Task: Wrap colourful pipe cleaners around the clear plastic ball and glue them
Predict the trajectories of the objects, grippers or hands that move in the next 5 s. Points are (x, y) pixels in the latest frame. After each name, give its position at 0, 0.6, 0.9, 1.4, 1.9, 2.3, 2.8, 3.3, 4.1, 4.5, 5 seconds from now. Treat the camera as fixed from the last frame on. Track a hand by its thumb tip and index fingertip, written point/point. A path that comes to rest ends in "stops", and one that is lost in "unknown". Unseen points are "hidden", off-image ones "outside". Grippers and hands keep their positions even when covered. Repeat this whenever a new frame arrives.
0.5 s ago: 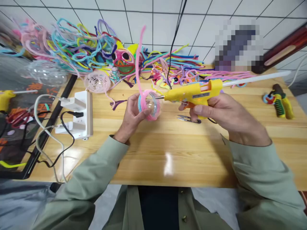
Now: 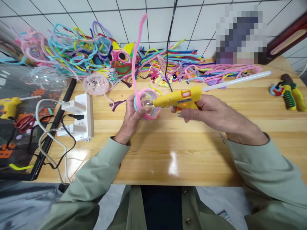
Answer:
clear plastic ball wrapped with pink and blue pipe cleaners: (147, 105) (150, 105) (150, 105) (151, 105) (151, 105) (151, 106) (151, 106) (151, 106) (149, 106) (152, 109) (153, 109)
yellow hot glue gun: (181, 99) (178, 101) (177, 101) (177, 101) (177, 101) (178, 100) (178, 100) (178, 100) (243, 72) (248, 100) (247, 104)
left hand: (142, 108)/(139, 95) (144, 110)/(142, 95) (145, 111)/(143, 96) (145, 111)/(143, 96) (145, 111)/(144, 96) (145, 111)/(145, 96) (146, 111)/(144, 96) (146, 111)/(144, 96) (146, 111)/(142, 97) (153, 116)/(144, 98) (155, 116)/(146, 100)
right hand: (175, 113)/(171, 110) (173, 115)/(168, 112) (173, 116)/(171, 114) (173, 115)/(172, 115) (172, 115)/(173, 116) (172, 115)/(179, 119) (172, 115)/(176, 118) (172, 113)/(183, 121) (235, 78)/(226, 91) (251, 95)/(238, 106) (250, 101)/(254, 110)

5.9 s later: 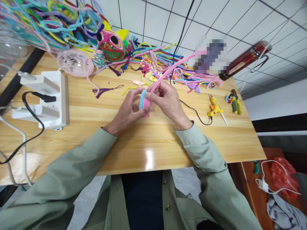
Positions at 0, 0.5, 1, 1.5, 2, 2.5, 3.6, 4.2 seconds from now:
left hand: (151, 110)/(147, 91) (148, 105)/(145, 92) (140, 95)/(139, 89) (141, 95)/(139, 90) (141, 94)/(139, 90) (150, 106)/(141, 89) (147, 105)/(140, 91) (150, 111)/(143, 91)
right hand: (139, 89)/(147, 92) (147, 86)/(154, 85) (140, 112)/(137, 95) (140, 113)/(138, 95) (140, 113)/(137, 96) (144, 99)/(146, 91) (141, 97)/(146, 94) (144, 91)/(148, 92)

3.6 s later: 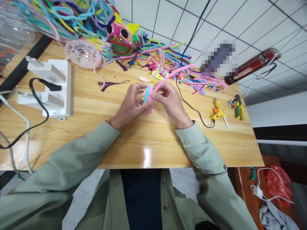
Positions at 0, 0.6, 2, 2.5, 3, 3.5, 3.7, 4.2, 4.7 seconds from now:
left hand: (153, 102)/(146, 88) (156, 109)/(150, 88) (153, 108)/(145, 82) (151, 106)/(146, 83) (152, 106)/(143, 81) (155, 106)/(145, 86) (155, 108)/(145, 87) (156, 109)/(146, 87) (152, 105)/(147, 87)
right hand: (148, 94)/(153, 91) (152, 88)/(154, 90) (151, 89)/(151, 84) (150, 90)/(151, 84) (149, 93)/(150, 81) (152, 84)/(156, 79) (149, 87)/(152, 87) stops

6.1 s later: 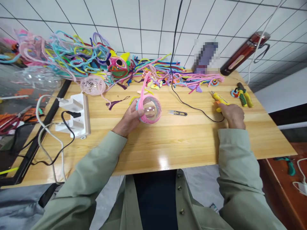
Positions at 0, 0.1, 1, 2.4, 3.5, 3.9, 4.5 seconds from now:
clear plastic ball wrapped with pink and blue pipe cleaners: (149, 109) (148, 108) (143, 102) stops
yellow hot glue gun: (221, 102) (219, 101) (176, 82) (168, 93) stops
left hand: (145, 110)/(147, 100) (145, 108)/(146, 99) (144, 105)/(137, 94) stops

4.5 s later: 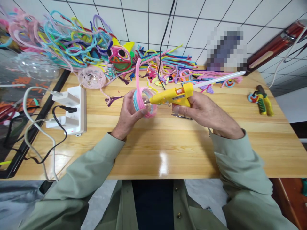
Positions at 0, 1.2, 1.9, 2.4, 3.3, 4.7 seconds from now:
clear plastic ball wrapped with pink and blue pipe cleaners: (145, 102) (146, 105) (148, 105) (148, 108) (149, 107) (146, 104)
yellow hot glue gun: (175, 95) (236, 106) (227, 113) stops
left hand: (145, 112)/(138, 91) (148, 114)/(139, 93) (154, 115)/(144, 96) (157, 116)/(147, 98) (157, 121)/(146, 94) (155, 115)/(144, 95)
right hand: (170, 108)/(167, 104) (232, 106)/(235, 110) (146, 96)/(155, 92) (144, 98)/(153, 97) (147, 97)/(151, 91) (151, 110)/(143, 98)

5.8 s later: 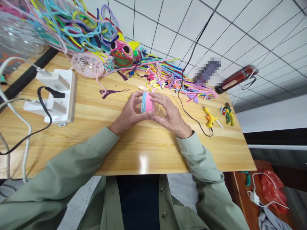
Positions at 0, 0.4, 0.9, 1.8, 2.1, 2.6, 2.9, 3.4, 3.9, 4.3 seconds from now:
clear plastic ball wrapped with pink and blue pipe cleaners: (148, 103) (148, 103) (147, 107) (144, 109) stops
left hand: (154, 114)/(146, 94) (154, 115)/(146, 95) (150, 107)/(145, 94) (149, 108)/(144, 97) (150, 108)/(144, 95) stops
right hand: (148, 120)/(146, 100) (148, 120)/(146, 101) (147, 122)/(145, 104) (146, 122)/(143, 103) (146, 121)/(143, 103) (146, 123)/(145, 103) (145, 124)/(145, 102) (146, 123)/(146, 104) (146, 122)/(146, 106) (146, 122)/(144, 106)

